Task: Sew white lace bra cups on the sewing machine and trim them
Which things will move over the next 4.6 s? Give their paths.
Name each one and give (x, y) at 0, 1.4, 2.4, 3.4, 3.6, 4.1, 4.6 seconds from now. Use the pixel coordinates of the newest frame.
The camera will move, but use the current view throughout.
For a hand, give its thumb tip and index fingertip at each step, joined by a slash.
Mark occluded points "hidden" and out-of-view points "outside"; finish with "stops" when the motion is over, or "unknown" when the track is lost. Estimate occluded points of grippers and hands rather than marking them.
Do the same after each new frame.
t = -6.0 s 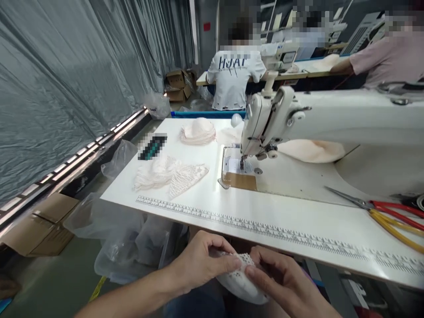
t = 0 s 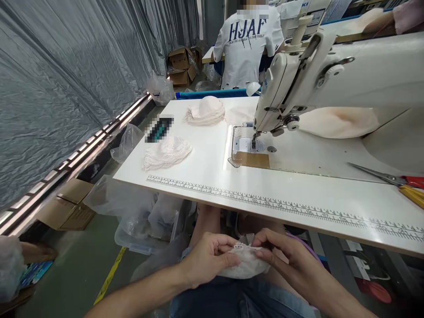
white lace cup pieces with sheer mesh: (245, 263) (247, 269) (245, 268) (243, 272) (246, 278) (251, 278) (245, 277)
white lace cup piece: (241, 258) (244, 266) (244, 265) hidden hidden hidden hidden
left hand: (252, 261)/(251, 251) (251, 275)/(250, 259) (253, 264)/(239, 266) (239, 267)/(222, 261) (242, 273)/(233, 268) (245, 285)/(243, 276) (248, 281)/(241, 276)
right hand: (252, 245)/(256, 256) (261, 266)/(251, 255) (252, 290)/(246, 263) (255, 275)/(255, 275) (259, 281)/(260, 290) (262, 278)/(259, 284) (255, 278)/(259, 292)

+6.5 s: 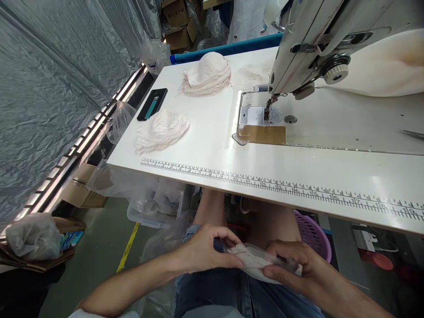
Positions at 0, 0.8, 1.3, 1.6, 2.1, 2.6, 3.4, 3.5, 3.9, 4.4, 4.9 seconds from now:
white lace cup pieces with sheer mesh: (257, 263) (257, 268) (252, 267) (251, 267) (252, 268) (253, 278) (259, 282) (254, 278) (255, 282) stops
left hand: (247, 267)/(245, 249) (257, 268)/(253, 257) (252, 257)/(247, 257) (254, 280)/(250, 261) (250, 264)/(242, 261) (248, 285)/(244, 265) (246, 281)/(245, 273) (247, 275)/(244, 269) (242, 277)/(238, 270) stops
right hand: (256, 264)/(273, 277) (254, 270)/(270, 280) (261, 277)/(263, 279) (260, 272)/(260, 276) (266, 282)/(266, 281) (266, 282)/(269, 294) (292, 312)/(277, 293) (284, 309)/(271, 284) (282, 288)/(282, 295) (292, 275)/(296, 301) (284, 288)/(282, 298)

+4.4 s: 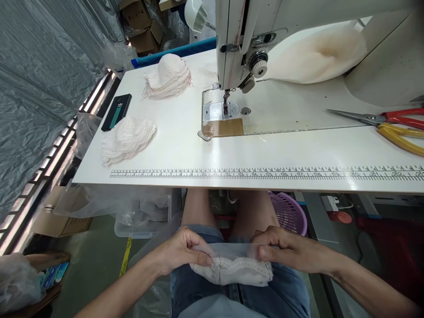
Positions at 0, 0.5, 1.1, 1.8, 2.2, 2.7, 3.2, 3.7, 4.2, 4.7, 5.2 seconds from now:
white lace cup pieces with sheer mesh: (233, 267) (233, 265) (231, 264) (230, 261) (232, 258) (229, 259) (230, 259) (232, 255) (234, 257) stops
left hand: (217, 265)/(217, 258) (218, 267)/(218, 259) (225, 266)/(227, 257) (227, 266)/(230, 257) (224, 263)/(227, 256) (223, 261)/(223, 252) (229, 264)/(229, 253) (227, 264)/(227, 246) (232, 261)/(230, 254) (234, 262)/(231, 258) (233, 270)/(232, 241)
right hand: (256, 250)/(265, 272) (255, 263)/(255, 272) (235, 264)/(244, 273) (233, 271)/(239, 273) (238, 268)/(247, 269) (238, 265)/(245, 273) (233, 264)/(244, 266) (235, 262)/(244, 265) (236, 259)/(247, 266) (239, 265)/(246, 267) (241, 261)/(246, 265)

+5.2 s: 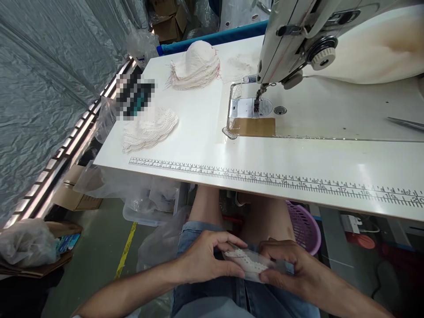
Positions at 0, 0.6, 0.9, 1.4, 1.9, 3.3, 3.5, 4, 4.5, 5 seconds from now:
white lace cup pieces with sheer mesh: (252, 265) (250, 264) (254, 265) (250, 267) (253, 270) (257, 258) (256, 254) (257, 251) (260, 254) (261, 259)
left hand: (249, 280)/(247, 248) (254, 280)/(249, 259) (252, 270)/(245, 264) (255, 286)/(248, 270) (254, 275)/(244, 272) (260, 269)/(251, 260) (254, 264)/(249, 253) (249, 256)/(246, 245) (251, 257)/(245, 247) (250, 260)/(245, 249)
right hand: (256, 271)/(261, 276) (256, 270)/(265, 277) (257, 282)/(260, 277) (256, 274)/(261, 278) (262, 275)/(266, 283) (259, 261)/(270, 271) (258, 255)/(271, 267) (263, 255)/(274, 263) (267, 258)/(275, 269) (268, 260)/(277, 272)

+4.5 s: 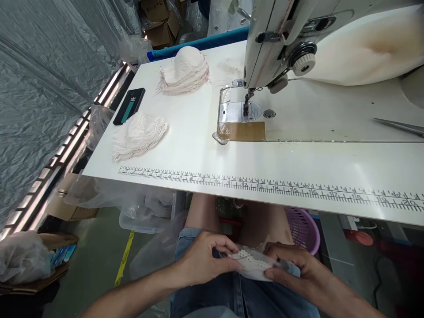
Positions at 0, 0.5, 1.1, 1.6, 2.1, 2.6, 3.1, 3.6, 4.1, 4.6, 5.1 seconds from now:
white lace cup pieces with sheer mesh: (254, 264) (255, 269) (242, 281) (241, 261) (392, 157) stops
white lace cup piece: hidden hidden (238, 266) (226, 262) (224, 251) (231, 255) (230, 251) (238, 256) (231, 253) (233, 250) (233, 250)
left hand: (245, 268)/(240, 256) (244, 270)/(239, 258) (253, 286)/(242, 260) (238, 259)/(234, 248) (236, 251)/(234, 242) (238, 267)/(241, 221) (238, 254)/(232, 245) (240, 251)/(236, 250) (243, 251)/(239, 251) (245, 247)/(238, 248) (242, 247)/(237, 247)
right hand: (261, 268)/(271, 279) (262, 270)/(272, 282) (243, 270)/(244, 261) (271, 253)/(268, 265) unknown

